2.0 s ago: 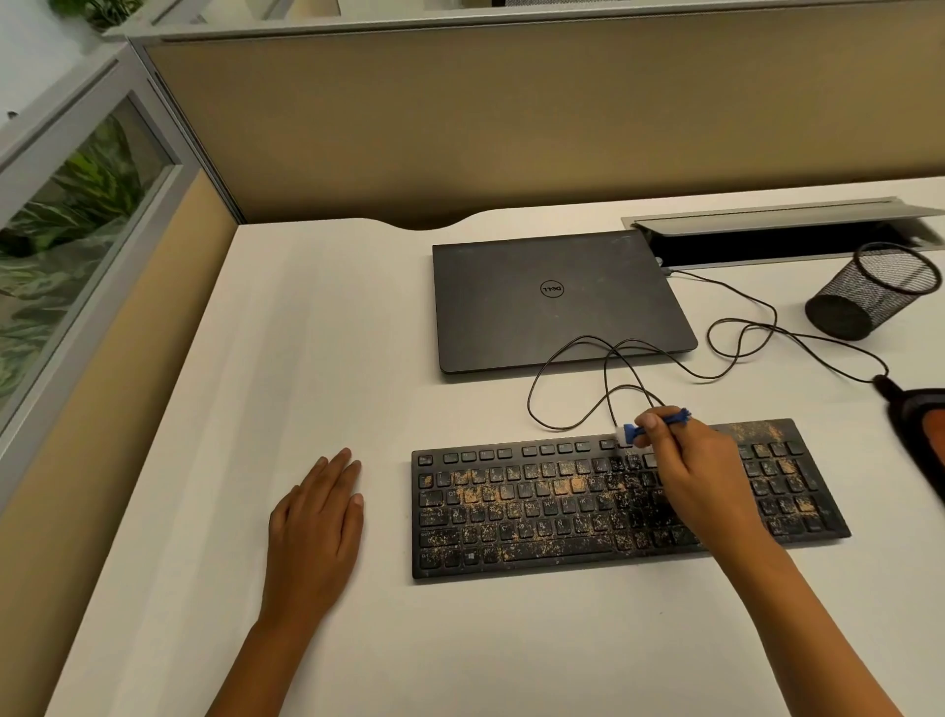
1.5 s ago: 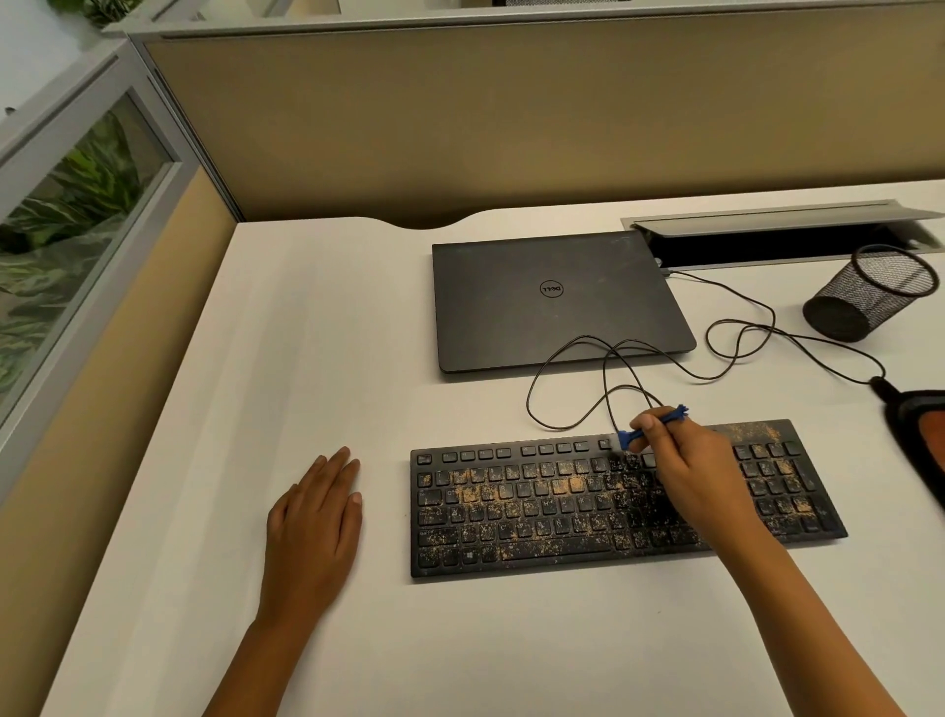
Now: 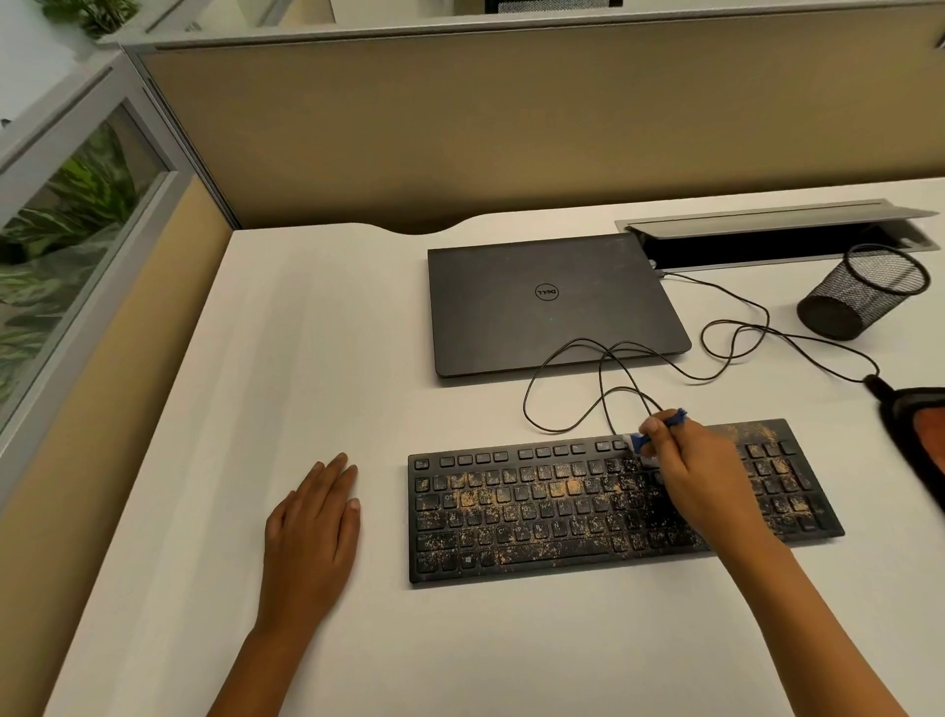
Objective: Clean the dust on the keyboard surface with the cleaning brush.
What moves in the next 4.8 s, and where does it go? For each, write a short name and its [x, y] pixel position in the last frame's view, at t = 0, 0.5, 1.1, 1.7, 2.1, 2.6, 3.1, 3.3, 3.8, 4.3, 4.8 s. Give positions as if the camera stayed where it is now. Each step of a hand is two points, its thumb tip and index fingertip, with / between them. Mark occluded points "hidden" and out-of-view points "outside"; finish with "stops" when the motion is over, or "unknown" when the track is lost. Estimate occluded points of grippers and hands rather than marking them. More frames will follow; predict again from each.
small blue cleaning brush: [659, 429] [662, 424] [663, 427] [675, 426] [675, 427] [687, 417] [676, 429] [683, 414] [680, 429] [694, 416] [684, 424]
right hand: [652, 419]/[643, 435] [659, 413]/[646, 433] [659, 417]/[647, 437] [675, 411]/[659, 426] [675, 416]/[662, 431] [681, 409]/[669, 426] [673, 416]/[663, 434] [678, 412]/[664, 425] [675, 416]/[664, 440] [687, 408]/[672, 423] [682, 413]/[667, 428]

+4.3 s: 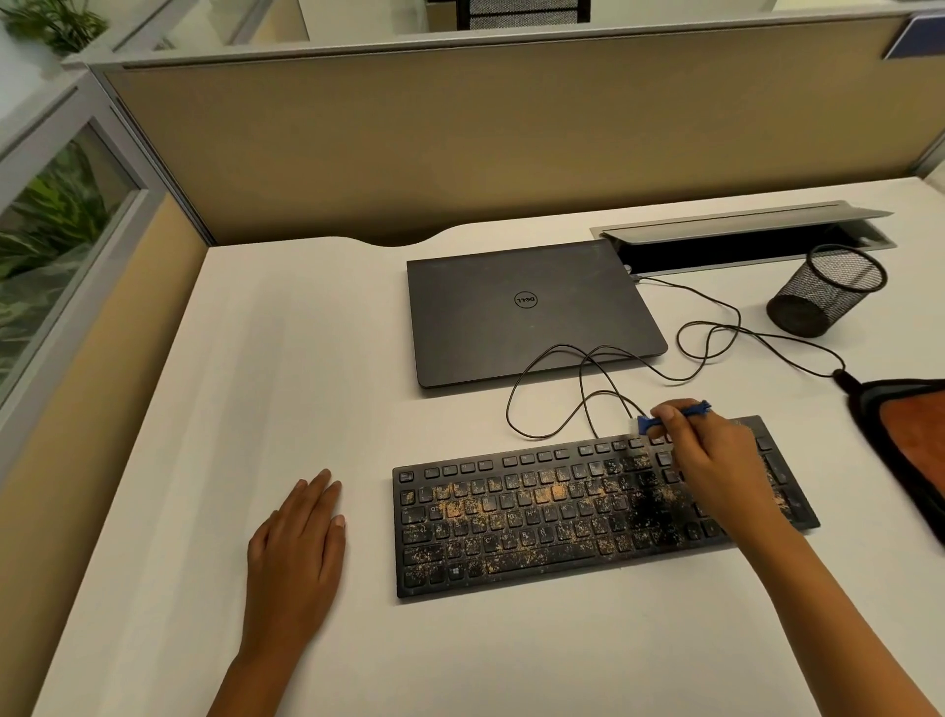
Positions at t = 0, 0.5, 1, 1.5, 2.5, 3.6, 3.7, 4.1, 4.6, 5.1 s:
small blue cleaning brush: [672, 417] [663, 425] [679, 423] [676, 423] [679, 422] [686, 423] [701, 422] [697, 426] [580, 417] [413, 469]
right hand: [665, 409]/[651, 424] [660, 414]/[647, 429] [673, 414]/[666, 428] [672, 414]/[661, 426] [674, 412]/[665, 426] [688, 412]/[673, 425] [698, 411]/[686, 426] [694, 417]/[687, 435] [560, 417]/[554, 415] [412, 465]/[403, 467]

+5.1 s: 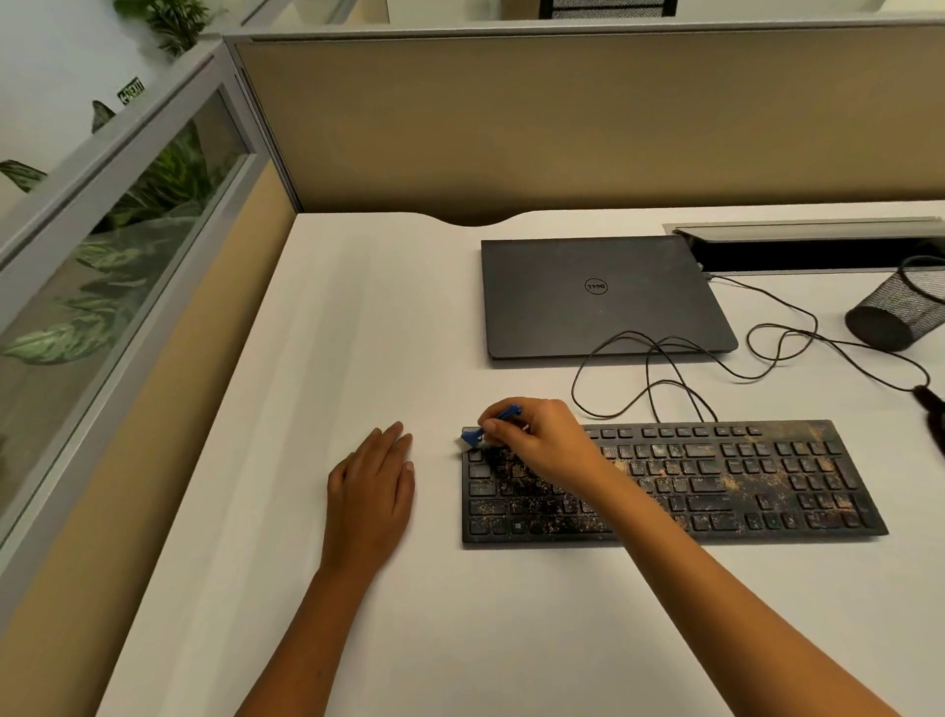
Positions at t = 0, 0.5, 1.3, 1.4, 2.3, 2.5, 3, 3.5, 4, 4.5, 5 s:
small blue cleaning brush: [489, 426] [591, 430] [755, 436] [758, 446] [779, 458] [778, 486] [798, 517] [822, 541] [820, 549] [733, 491] [492, 433]
right hand: [489, 421]/[479, 423] [595, 431]/[584, 429] [758, 426]/[751, 432] [759, 430]/[752, 439] [781, 450]/[770, 457] [788, 480]/[777, 492] [805, 510]/[790, 519] [819, 529]/[805, 550] [819, 535]/[799, 557] [719, 470]/[701, 489] [491, 424]/[477, 436]

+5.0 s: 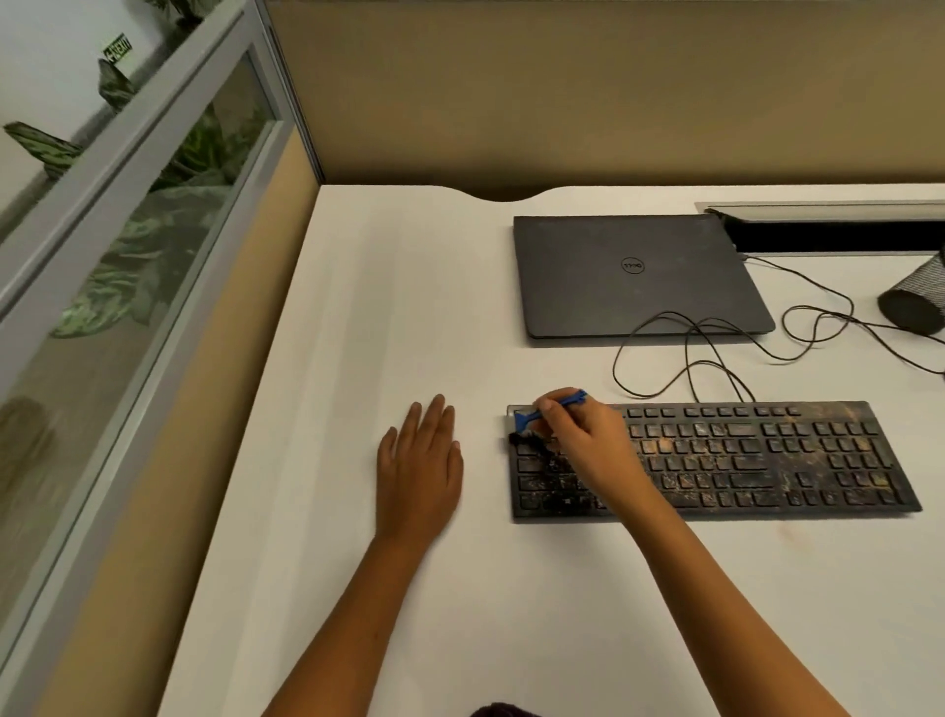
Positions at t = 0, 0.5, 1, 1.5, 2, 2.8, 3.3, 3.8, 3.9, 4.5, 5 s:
small blue cleaning brush: [546, 411] [536, 408] [546, 420] [555, 419] [558, 412] [554, 420] [561, 414] [576, 411] [566, 412] [579, 413] [579, 410]
right hand: [545, 402]/[531, 413] [535, 402]/[523, 416] [543, 411]/[535, 431] [549, 414]/[549, 435] [550, 411]/[547, 438] [549, 419]/[540, 439] [549, 414]/[545, 434] [565, 407]/[564, 435] [556, 412]/[552, 434] [568, 413]/[560, 431] [571, 405]/[570, 433]

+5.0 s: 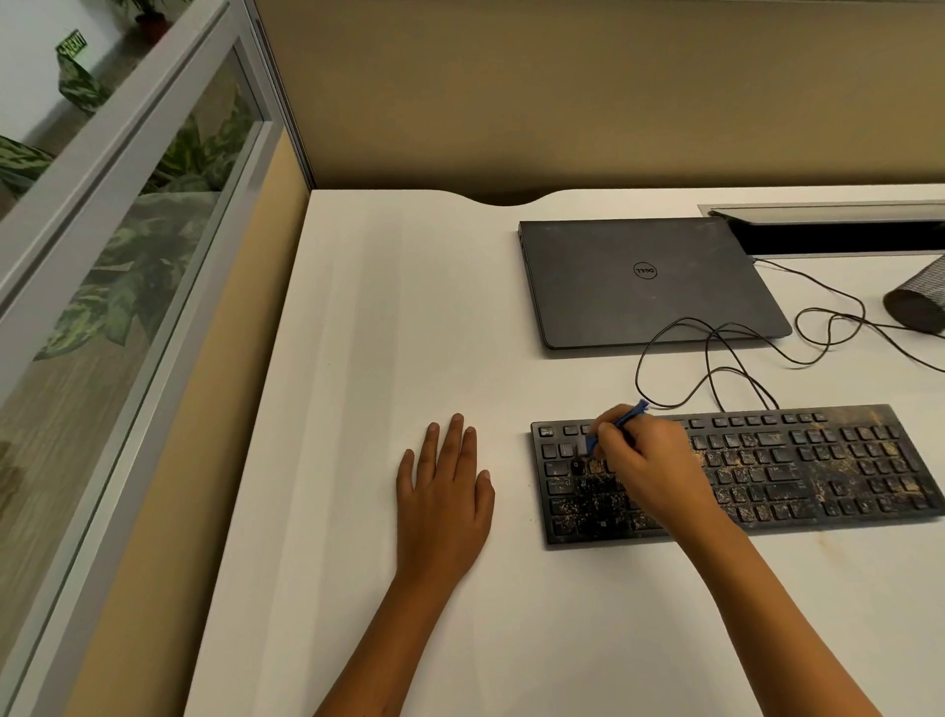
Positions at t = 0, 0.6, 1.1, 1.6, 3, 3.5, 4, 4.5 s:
right hand: [605, 423]/[604, 452] [588, 422]/[590, 451] [603, 418]/[592, 445] [591, 432]/[586, 460] [613, 429]/[609, 457] [613, 423]/[615, 455] [618, 419]/[608, 445] [610, 425]/[606, 450]

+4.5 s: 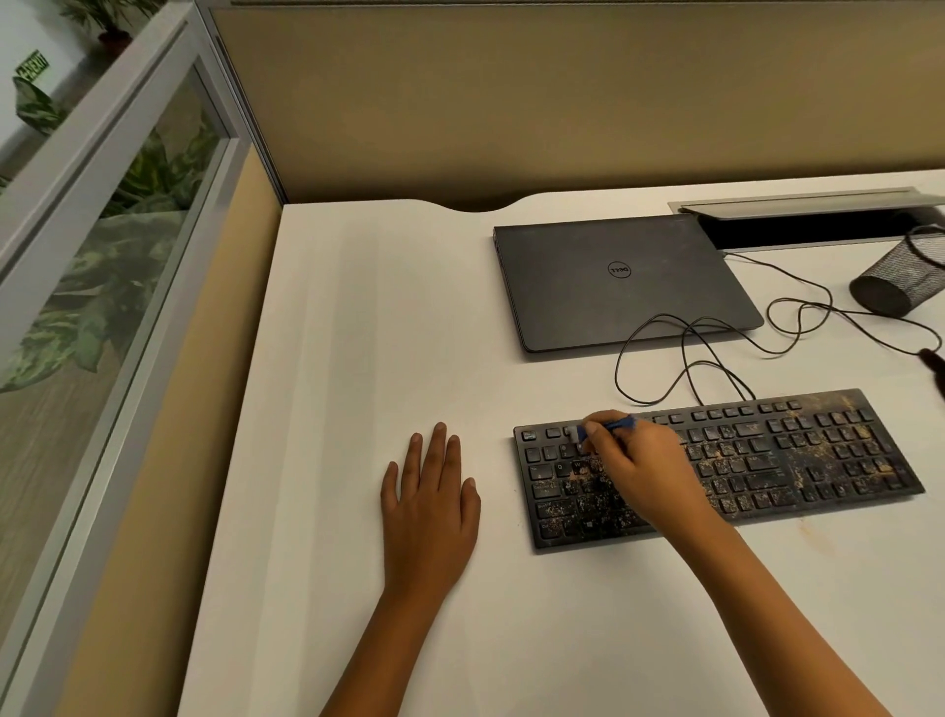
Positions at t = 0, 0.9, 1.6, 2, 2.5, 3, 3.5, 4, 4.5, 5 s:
small blue cleaning brush: [602, 429] [618, 420] [637, 420] [616, 422] [625, 419] [632, 418] [621, 426] [634, 412] [624, 430] [644, 427]
right hand: [591, 426]/[588, 450] [604, 415]/[593, 441] [622, 416]/[612, 443] [606, 417]/[611, 450] [618, 413]/[616, 441] [618, 416]/[613, 449] [613, 418]/[608, 446] [618, 414]/[609, 436] [614, 427]/[611, 452] [635, 418]/[628, 442]

